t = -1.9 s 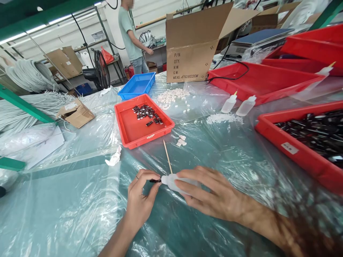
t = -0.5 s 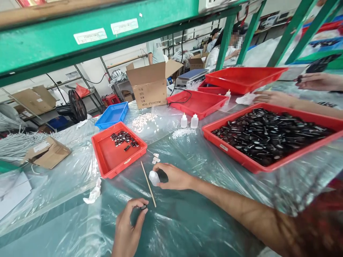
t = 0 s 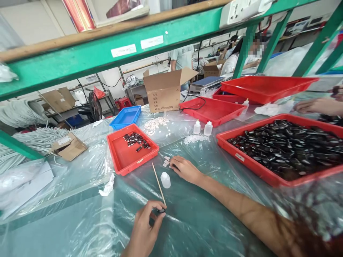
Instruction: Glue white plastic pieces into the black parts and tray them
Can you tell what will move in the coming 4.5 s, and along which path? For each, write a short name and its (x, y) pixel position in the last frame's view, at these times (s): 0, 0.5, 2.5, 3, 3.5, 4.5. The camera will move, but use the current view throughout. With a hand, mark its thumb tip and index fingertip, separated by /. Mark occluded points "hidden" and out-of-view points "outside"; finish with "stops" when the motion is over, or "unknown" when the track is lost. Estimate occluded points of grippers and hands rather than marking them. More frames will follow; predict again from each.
small black plastic part: (160, 211) hidden (153, 221) (153, 207) (155, 209) (157, 210)
small white plastic piece: hidden hidden hidden (160, 196) (158, 205) hidden
right hand: (172, 166)/(171, 169) (169, 179)/(167, 179) (193, 139)/(195, 141) (161, 197)/(162, 196) (162, 201)/(157, 204) (164, 211)/(155, 210)

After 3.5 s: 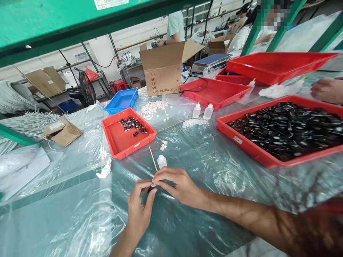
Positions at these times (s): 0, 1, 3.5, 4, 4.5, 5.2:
small black plastic part: hidden hidden hidden hidden (187, 177) (146, 179)
right hand: (157, 182)/(153, 185) (159, 190)/(151, 190) (171, 138)/(167, 135) unknown

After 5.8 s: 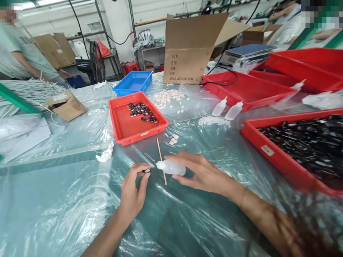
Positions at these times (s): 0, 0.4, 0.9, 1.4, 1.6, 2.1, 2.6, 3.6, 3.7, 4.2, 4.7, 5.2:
translucent glue bottle: (172, 167) (172, 174) (173, 174) (174, 175) (173, 178) (180, 160) (176, 165) (175, 178) (175, 176) (172, 153) stops
small black plastic part: (146, 171) (148, 172) (150, 174) (151, 175) (151, 175) (151, 177) (149, 175) (150, 178) (150, 177) (153, 178) (159, 181) (161, 183)
left hand: (147, 174)/(149, 169) (149, 174)/(152, 170) (151, 176)/(155, 173) (151, 176)/(156, 174) (152, 176)/(155, 174) (152, 179)/(153, 174) (153, 177)/(150, 173) (154, 177)/(153, 178) (154, 177)/(153, 178) (155, 180)/(152, 179) (161, 183)/(160, 179) (165, 187)/(164, 182)
right hand: (174, 175)/(163, 160) (174, 181)/(161, 166) (175, 180)/(170, 172) (176, 179)/(171, 172) (176, 182)/(171, 174) (179, 163)/(176, 160) (178, 164)/(173, 164) (174, 183)/(169, 175) (174, 180)/(171, 173) (169, 160)/(169, 152) (180, 143)/(173, 142) (176, 141)/(175, 141)

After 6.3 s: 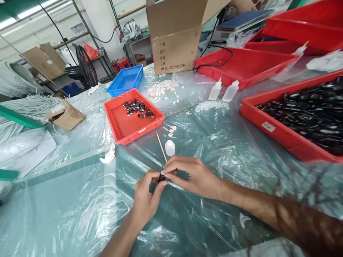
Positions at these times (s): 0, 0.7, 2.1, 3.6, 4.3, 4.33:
small black plastic part: (162, 178) (162, 181) (161, 181) (164, 185) stops
left hand: (164, 180)/(162, 179) (165, 184)/(164, 185) (165, 182)/(165, 179) (170, 185)/(169, 185) stops
right hand: (165, 175)/(164, 177) (168, 182)/(161, 186) (169, 167)/(170, 165) (173, 179)/(167, 184) (170, 184)/(165, 187) (170, 184)/(165, 186)

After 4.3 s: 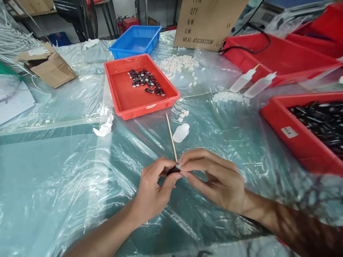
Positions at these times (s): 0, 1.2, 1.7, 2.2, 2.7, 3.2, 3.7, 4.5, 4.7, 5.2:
translucent glue bottle: (181, 133) (181, 133) (181, 133) (181, 133) (181, 133) (181, 133) (181, 133) (179, 133) (181, 138) (185, 145)
small black plastic part: (174, 170) (179, 175) (179, 179) (177, 182) hidden hidden hidden hidden hidden hidden
small black plastic part: hidden hidden hidden hidden hidden hidden (244, 174) (155, 149) (156, 147) (157, 145)
small white plastic piece: (178, 166) (182, 176) (183, 179) (179, 183) hidden hidden hidden hidden hidden hidden
left hand: (178, 173)/(178, 173) (178, 175)/(182, 173) (176, 177)/(187, 181) (175, 177)/(187, 177) (166, 77)/(169, 43) (110, 189)/(122, 183) (174, 200)/(174, 173) (157, 153)/(160, 147) (157, 151)/(162, 145) (154, 147)/(161, 142)
right hand: (184, 171)/(181, 173) (185, 189)/(170, 170) (189, 201)/(170, 170) (171, 182)/(162, 173) (245, 120)/(220, 119) unknown

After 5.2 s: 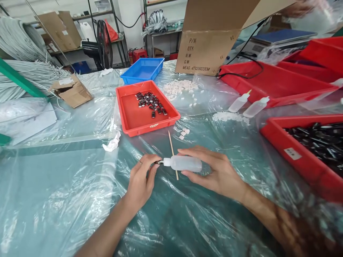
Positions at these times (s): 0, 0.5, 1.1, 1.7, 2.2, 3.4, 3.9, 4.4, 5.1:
translucent glue bottle: (184, 163) (185, 167) (184, 173) (191, 154) (186, 163) (190, 179) (190, 141) (179, 144) (179, 144)
small black plastic part: (159, 162) (160, 164) (161, 165) (160, 166) (159, 166) (162, 170) (164, 170) (169, 174) (184, 179)
left hand: (157, 164)/(163, 160) (158, 167)/(165, 161) (159, 167)/(166, 163) (160, 171)/(167, 164) (162, 167)/(162, 165) (163, 169)/(166, 168) (166, 171)/(166, 170) (170, 177)/(173, 172) (185, 181)/(188, 178)
right hand: (183, 169)/(177, 155) (185, 171)/(179, 161) (187, 177)/(177, 168) (194, 153)/(187, 149) (183, 167)/(181, 158) (191, 186)/(184, 174) (191, 145)/(185, 138) (192, 137)/(187, 132) (183, 136)/(180, 137)

